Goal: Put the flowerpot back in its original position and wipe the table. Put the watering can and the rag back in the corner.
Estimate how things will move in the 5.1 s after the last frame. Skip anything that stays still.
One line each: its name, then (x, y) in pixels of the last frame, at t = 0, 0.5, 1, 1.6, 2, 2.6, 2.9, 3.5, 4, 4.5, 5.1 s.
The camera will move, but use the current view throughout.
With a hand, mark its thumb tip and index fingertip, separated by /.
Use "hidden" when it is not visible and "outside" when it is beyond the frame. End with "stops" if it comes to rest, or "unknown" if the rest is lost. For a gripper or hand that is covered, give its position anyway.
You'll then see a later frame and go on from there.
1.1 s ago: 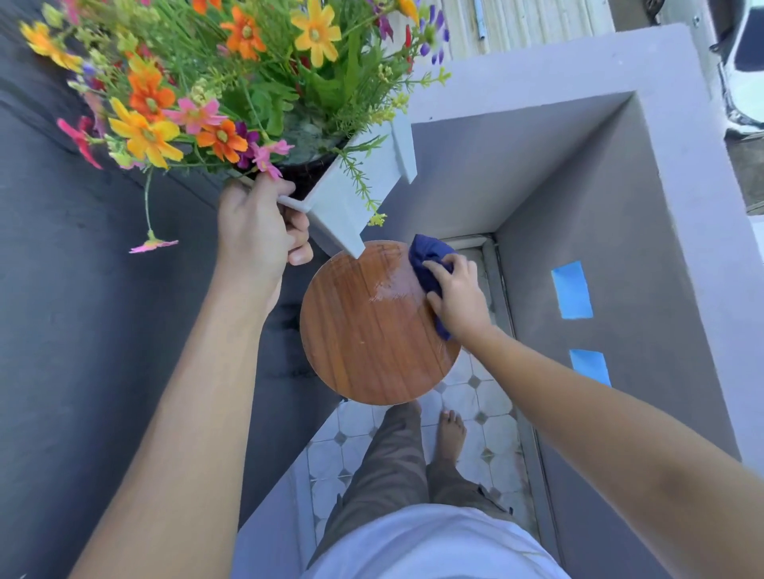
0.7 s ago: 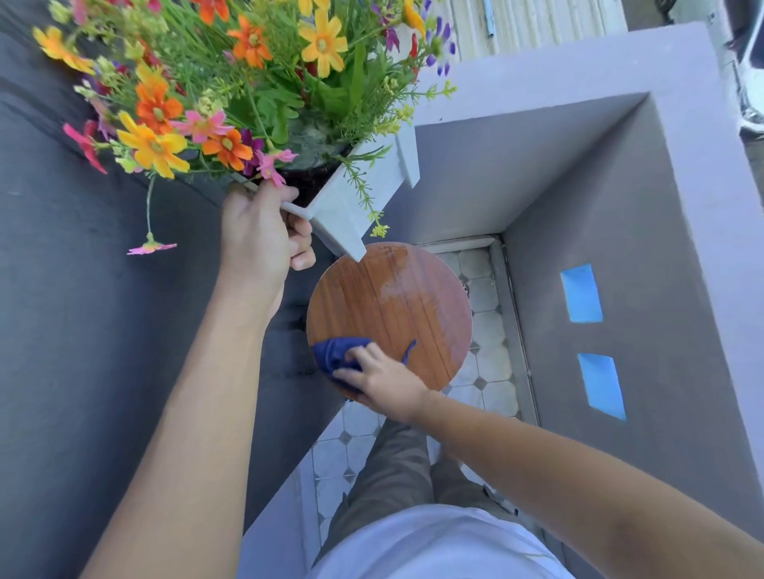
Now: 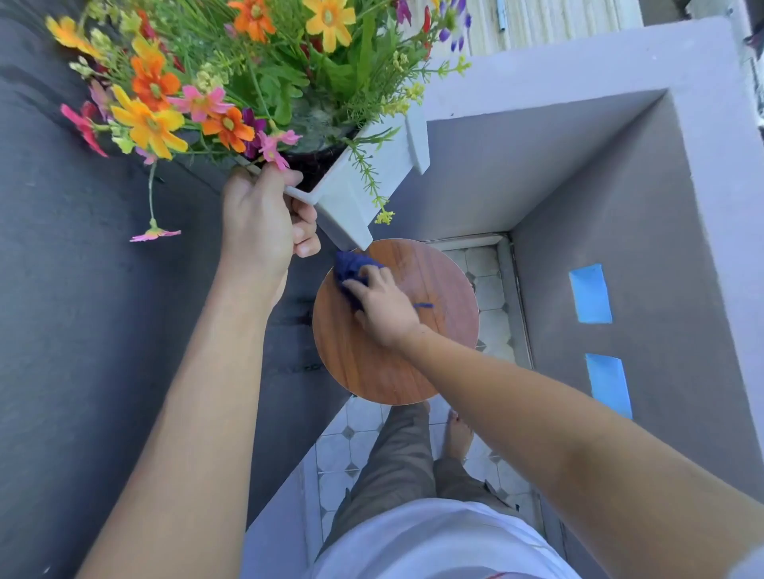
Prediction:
white flowerpot with colorful flowers: (292, 113) (294, 117) (289, 125) (311, 200) (345, 269) (361, 310) (372, 306) (365, 293) stops
dark blue rag: (355, 272) (369, 268) (347, 363) (435, 342) (503, 419) (587, 488) (693, 567) hidden hidden outside outside
blue watering can: hidden hidden hidden outside outside outside outside outside outside outside (586, 415)
left hand: (286, 181)/(293, 182) (290, 187)/(294, 190) (293, 190)/(292, 198) (334, 288)/(343, 299) (389, 365)/(393, 364) (427, 388)/(451, 400) (451, 397)/(463, 392) outside outside outside (679, 437)/(670, 447)
right hand: (362, 306)/(348, 282) (383, 283)/(367, 259) (364, 392)/(351, 382) (458, 375)/(436, 355) (514, 417)/(495, 393) (599, 489)/(617, 452) (706, 572)/(741, 533) unknown

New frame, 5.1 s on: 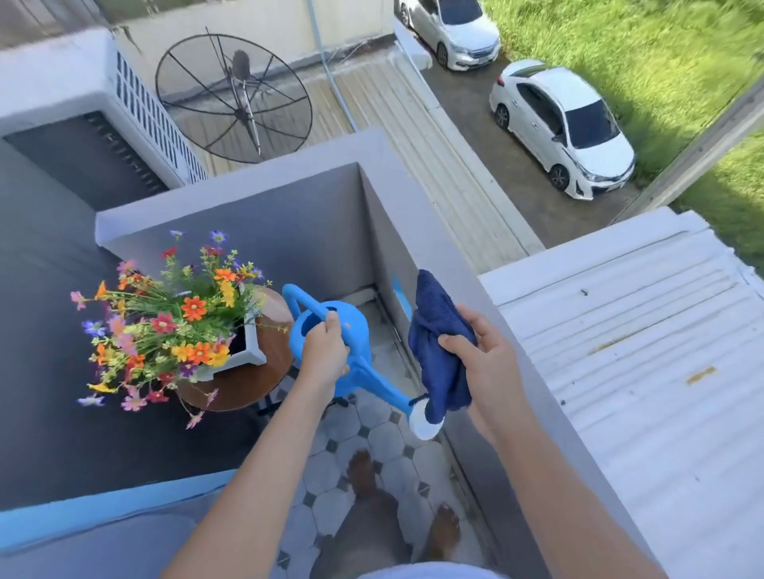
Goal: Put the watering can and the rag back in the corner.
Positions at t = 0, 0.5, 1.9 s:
dark blue rag: (438, 344) (378, 358) (348, 326)
blue watering can: (334, 344) (345, 346) (356, 344)
left hand: (328, 311)/(347, 329) (337, 335)/(348, 346) (344, 329)/(348, 333)
right hand: (447, 345)/(440, 314) (380, 354)/(382, 344) (361, 329)/(357, 320)

